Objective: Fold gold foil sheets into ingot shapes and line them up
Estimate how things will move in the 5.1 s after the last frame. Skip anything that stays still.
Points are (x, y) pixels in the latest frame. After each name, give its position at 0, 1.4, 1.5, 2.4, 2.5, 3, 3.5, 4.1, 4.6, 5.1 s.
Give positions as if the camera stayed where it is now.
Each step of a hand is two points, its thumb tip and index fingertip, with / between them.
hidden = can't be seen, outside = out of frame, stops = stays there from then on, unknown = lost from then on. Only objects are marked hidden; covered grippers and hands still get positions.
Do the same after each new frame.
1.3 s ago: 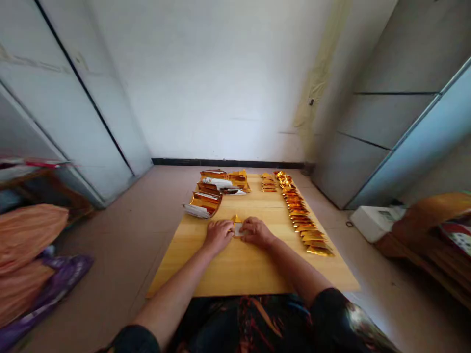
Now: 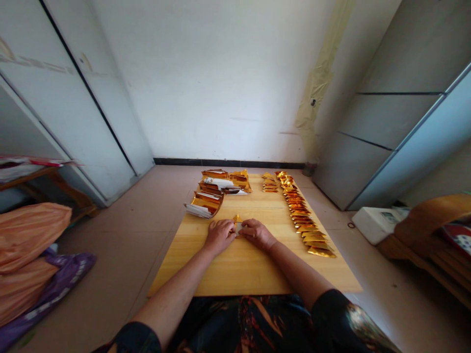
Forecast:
right hand: (242, 234)/(239, 235) (239, 227)/(242, 230) (238, 227)/(241, 229) (241, 229)/(242, 229) (242, 229)/(243, 229) (248, 226)/(246, 227) (243, 230)/(243, 227) (240, 230)/(236, 231) (237, 237)/(238, 236) (249, 229)/(250, 234)

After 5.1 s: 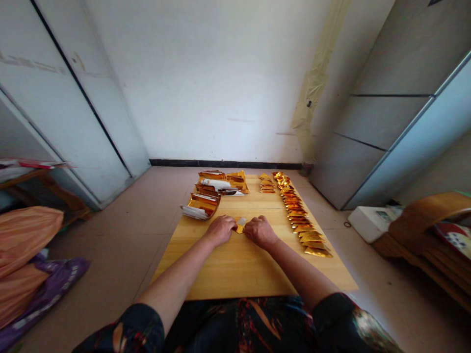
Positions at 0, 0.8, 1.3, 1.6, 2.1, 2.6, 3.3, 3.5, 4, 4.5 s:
left hand: (231, 228)/(239, 229) (237, 228)/(239, 226) (233, 229)/(240, 224) (235, 228)/(240, 228) (235, 228)/(240, 228) (235, 226)/(240, 225) (237, 222)/(239, 222) stops
right hand: (246, 231)/(248, 235) (242, 229)/(244, 231) (243, 232)/(242, 232) (248, 230)/(247, 232) (251, 227)/(251, 229) (253, 227)/(252, 226) (252, 223)/(253, 224) (252, 223)/(253, 223) stops

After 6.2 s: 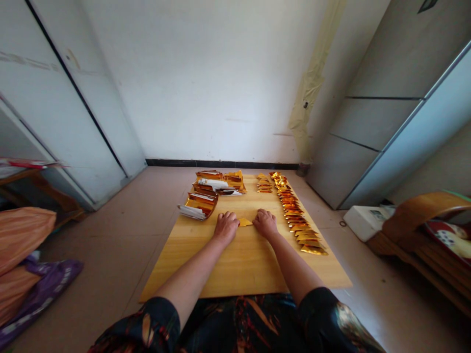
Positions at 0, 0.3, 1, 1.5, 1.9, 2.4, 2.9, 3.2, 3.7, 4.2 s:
gold foil sheet: (244, 223) (244, 223) (240, 222) (238, 222) (239, 223) (239, 222) (240, 222) (242, 221) (235, 222) (233, 223)
left hand: (237, 223)/(239, 226) (237, 224)/(239, 226) (234, 228)/(239, 228) (231, 227)/(236, 229) (231, 228)/(236, 228) (229, 228)/(235, 229) (229, 228)/(235, 229) (229, 228)/(235, 229) (229, 226)/(234, 227) (228, 225)/(229, 224)
right hand: (256, 220)/(255, 221) (259, 217)/(253, 214) (249, 224)/(245, 225) (237, 225)/(245, 221) (238, 226)/(245, 219) (244, 226)/(247, 221) (251, 225)/(253, 222) (259, 222)/(260, 220) (239, 224)/(238, 223) (234, 226)/(236, 222)

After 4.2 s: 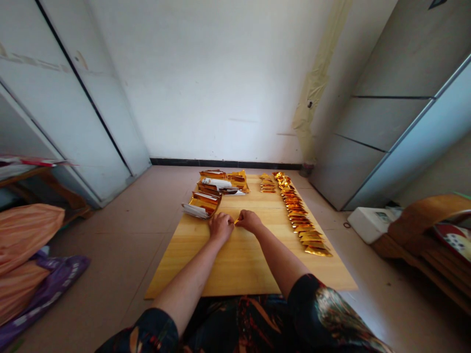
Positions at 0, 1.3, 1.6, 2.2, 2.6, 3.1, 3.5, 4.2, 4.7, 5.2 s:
right hand: (237, 225)/(239, 222) (249, 224)/(246, 217) (247, 225)/(245, 225) (246, 225)/(246, 225) (248, 225)/(247, 227) (251, 222)/(250, 224) (241, 222)/(248, 215) (256, 222)/(255, 217) (246, 222)/(246, 224) (249, 221)/(248, 223)

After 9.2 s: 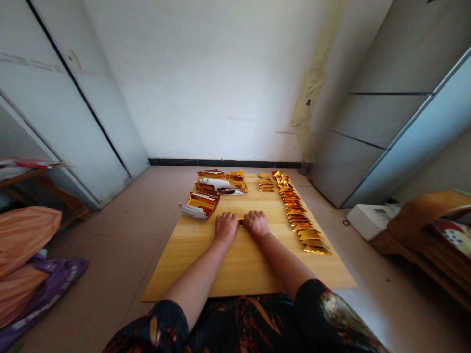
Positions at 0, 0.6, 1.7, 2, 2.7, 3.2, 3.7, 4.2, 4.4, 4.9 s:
right hand: (243, 220)/(247, 221) (248, 219)/(248, 221) (256, 221)/(254, 217) (251, 220)/(250, 220) (248, 222)/(247, 222) (250, 214)/(245, 210) (242, 219)/(240, 219) (237, 222)/(240, 218) (237, 223)/(240, 218) (245, 218)/(242, 216)

